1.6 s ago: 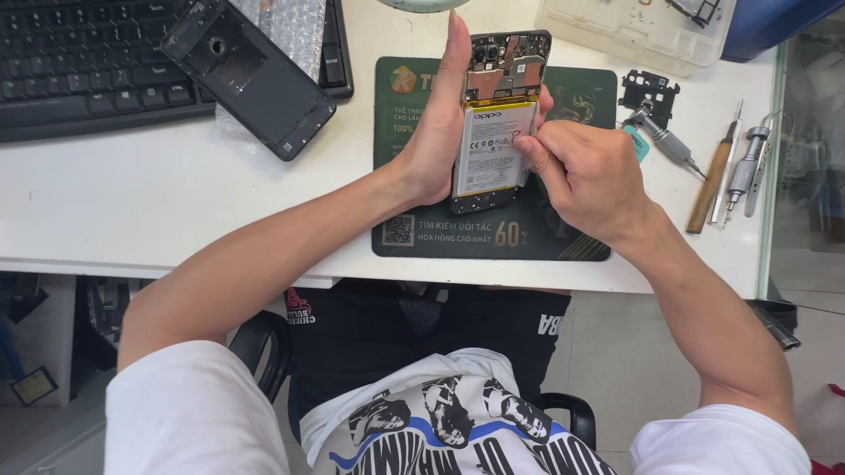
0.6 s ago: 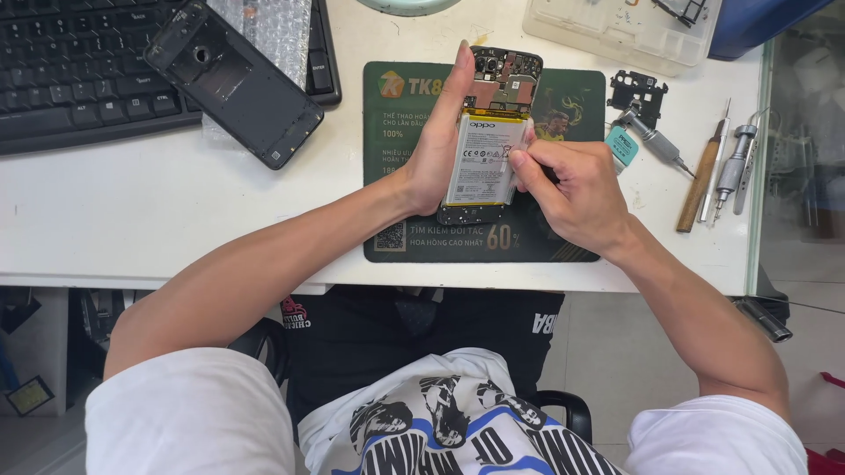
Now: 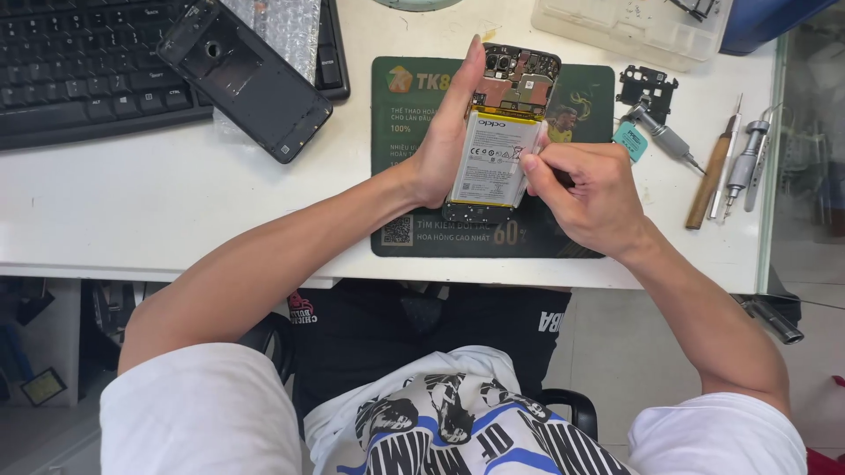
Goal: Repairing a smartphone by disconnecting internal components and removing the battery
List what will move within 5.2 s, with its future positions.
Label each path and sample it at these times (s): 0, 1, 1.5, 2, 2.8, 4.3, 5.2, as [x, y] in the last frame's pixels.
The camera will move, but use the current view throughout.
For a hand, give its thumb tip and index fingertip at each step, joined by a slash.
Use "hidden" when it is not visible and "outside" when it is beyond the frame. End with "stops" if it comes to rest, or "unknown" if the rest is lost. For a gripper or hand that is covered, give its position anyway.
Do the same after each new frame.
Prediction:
silver OPPO battery with yellow edges: [494, 158] [495, 159] [495, 158] [496, 159] [494, 163] [535, 187] [538, 198]
left hand: [470, 50]/[538, 151] [476, 58]/[549, 124] [474, 50]/[536, 141] [468, 53]/[539, 140] [465, 54]/[539, 142] [507, 181]/[541, 118] [505, 191]/[539, 128]
right hand: [527, 159]/[538, 190] [525, 156]/[539, 172] [530, 153]/[552, 187] [533, 159]/[564, 193] [535, 167]/[564, 202] [523, 171]/[532, 164] [532, 183]/[542, 179]

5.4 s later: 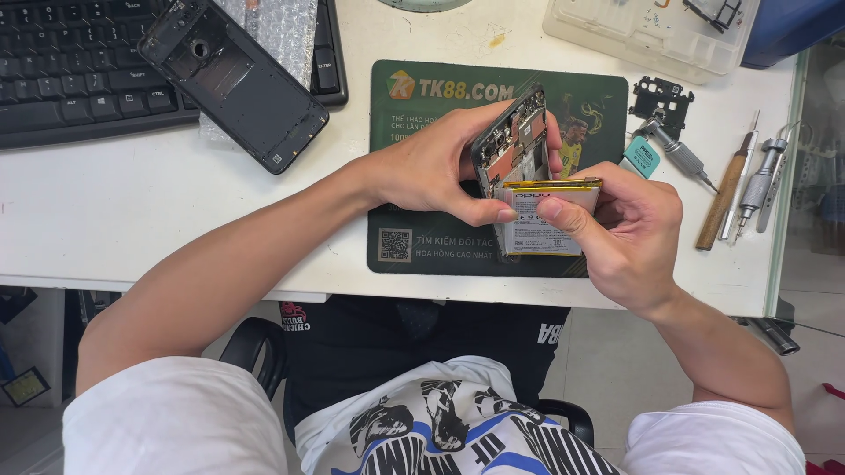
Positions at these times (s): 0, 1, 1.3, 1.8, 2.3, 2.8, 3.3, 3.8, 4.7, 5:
opened smartphone body: [514, 161] [514, 153] [513, 145] [510, 139] [525, 137] [524, 131] [525, 138] stops
silver OPPO battery with yellow edges: [549, 218] [552, 208] [554, 201] [549, 177] [555, 187] [556, 183] [554, 185] [550, 191] [552, 201] [556, 205]
left hand: [517, 216]/[555, 148] [520, 210]/[555, 141] [524, 200]/[553, 132] [528, 234]/[554, 113] [523, 228]/[569, 132] [521, 224]/[568, 123] [515, 229]/[567, 129] [513, 232]/[568, 134] [516, 187]/[558, 140] [521, 194]/[557, 146]
right hand: [545, 203]/[555, 201] [557, 190]/[567, 195] [563, 180]/[563, 174] [518, 213]/[533, 167] [527, 213]/[541, 168] [529, 210]/[544, 164] [530, 212]/[544, 165] [530, 217]/[542, 184] [526, 198]/[549, 145] [531, 196]/[548, 166]

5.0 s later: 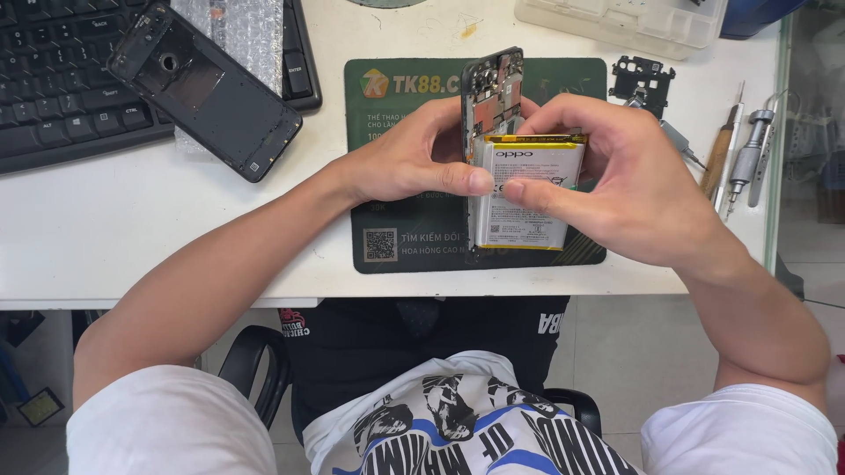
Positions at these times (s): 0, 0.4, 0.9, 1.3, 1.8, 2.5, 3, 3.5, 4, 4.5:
opened smartphone body: [491, 132] [490, 145] [487, 154] [484, 151] [481, 150] [477, 149] [469, 132] [477, 110] stops
silver OPPO battery with yellow edges: [531, 193] [526, 206] [530, 218] [533, 217] [538, 214] [540, 214] [522, 195] [532, 158] [524, 154] [523, 151]
left hand: [488, 184]/[527, 133] [501, 190]/[514, 149] [487, 204]/[534, 127] [488, 204]/[531, 124] [486, 206]/[532, 114] [482, 207]/[531, 115] [480, 176]/[496, 132] [498, 183]/[509, 50] [499, 196]/[517, 55] [494, 181]/[494, 47]
right hand: [505, 185]/[520, 154] [492, 190]/[511, 185] [500, 197]/[522, 200] [508, 196]/[524, 192] [515, 193]/[530, 188] [524, 191]/[538, 184] [510, 187]/[516, 163] [510, 195]/[509, 140] [481, 207]/[492, 161] [487, 206]/[501, 150]

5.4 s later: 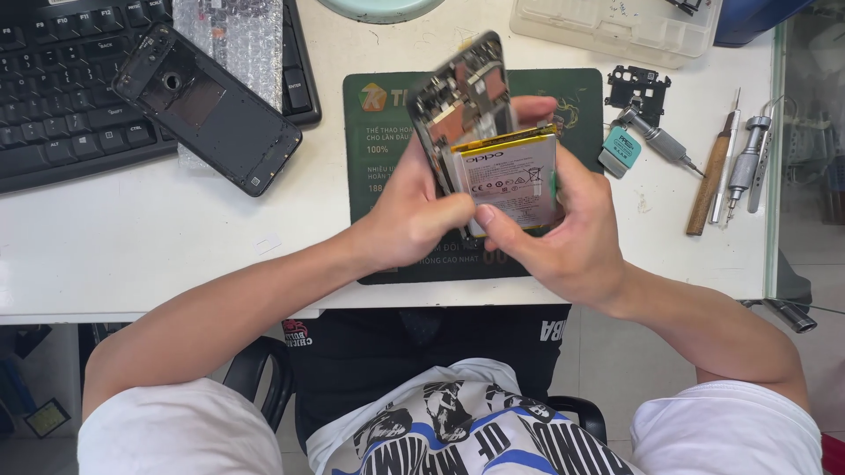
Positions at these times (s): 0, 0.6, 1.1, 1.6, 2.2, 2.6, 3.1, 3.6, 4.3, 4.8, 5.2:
opened smartphone body: [469, 129] [488, 133] [492, 146] [494, 147] [499, 154] [504, 155] [512, 154] [515, 153] [508, 149] stops
silver OPPO battery with yellow edges: [508, 185] [522, 178] [515, 199] [525, 192] [529, 195] [545, 197] [552, 201] [556, 203] [540, 199] [537, 203] [544, 203]
left hand: [488, 202]/[539, 105] [477, 156]/[471, 60] [468, 161]/[472, 117] [467, 149]/[467, 106] [487, 144]/[488, 133] [489, 161]/[464, 152] [494, 159]/[490, 148] [493, 161]/[496, 144] [484, 156]/[491, 137] stops
right hand: [481, 208]/[496, 165] [496, 174]/[538, 105] [490, 174]/[526, 149] [515, 158]/[543, 146] [521, 160]/[546, 148] [512, 170]/[543, 158] [533, 163]/[562, 164] [544, 168]/[565, 170] [503, 171]/[532, 176] [489, 174]/[518, 168] [502, 172]/[536, 174]

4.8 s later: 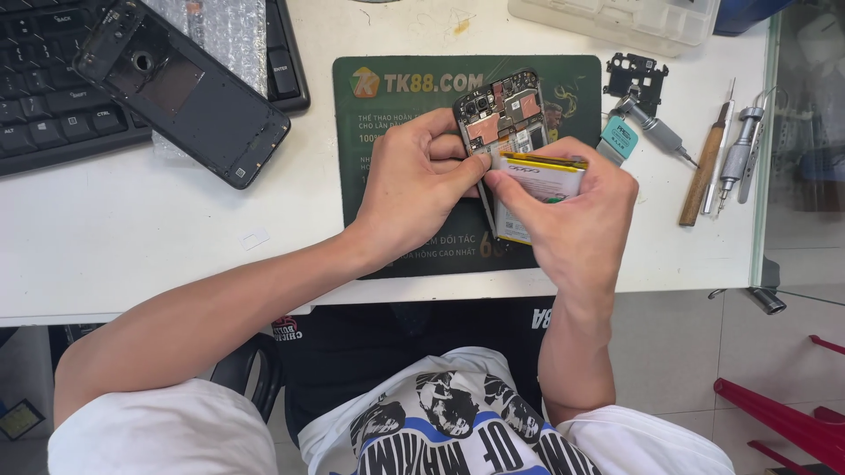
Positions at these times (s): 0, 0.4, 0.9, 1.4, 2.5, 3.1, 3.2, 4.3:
opened smartphone body: [508, 149] [508, 148] [514, 147] [503, 134] [502, 129] [504, 133] [504, 133] [498, 117]
silver OPPO battery with yellow edges: [539, 201] [544, 200] [548, 201] [539, 185] [524, 171] [521, 165] stops
left hand: [487, 157]/[490, 142] [484, 158]/[494, 138] [487, 156]/[500, 136] [486, 158]/[484, 103] [481, 194]/[501, 127] stops
right hand: [490, 170]/[520, 165] [503, 168]/[537, 171] [513, 169]/[548, 174] [488, 203]/[534, 163] [475, 201]/[517, 145] [492, 197]/[509, 164] [491, 195]/[508, 155] [486, 193]/[513, 152]

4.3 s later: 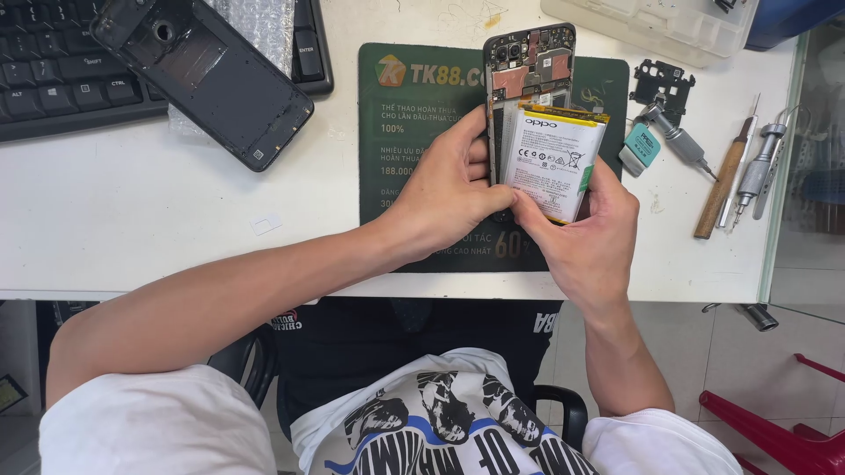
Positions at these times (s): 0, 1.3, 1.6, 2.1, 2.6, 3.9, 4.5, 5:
opened smartphone body: [529, 116] [528, 166] [518, 189] [511, 194] [508, 146] [515, 160] stops
silver OPPO battery with yellow edges: [553, 164] [518, 220] [490, 243] [476, 249] [519, 217] stops
black phone back cover: [201, 71] [201, 71] [201, 71] [201, 71] [205, 108] [213, 180] stops
left hand: [511, 193]/[528, 121] [491, 154]/[497, 97] [451, 199]/[487, 113] [445, 200]/[509, 139] [459, 187]/[499, 79] [475, 194]/[492, 116] [474, 198]/[492, 113] [473, 198]/[490, 120]
right hand: [511, 192]/[542, 152] [528, 198]/[505, 200] [503, 232]/[472, 222] [492, 260]/[456, 232] [518, 134]/[537, 95] [503, 118]/[508, 125] [518, 108]/[515, 127] [523, 113]/[521, 135]

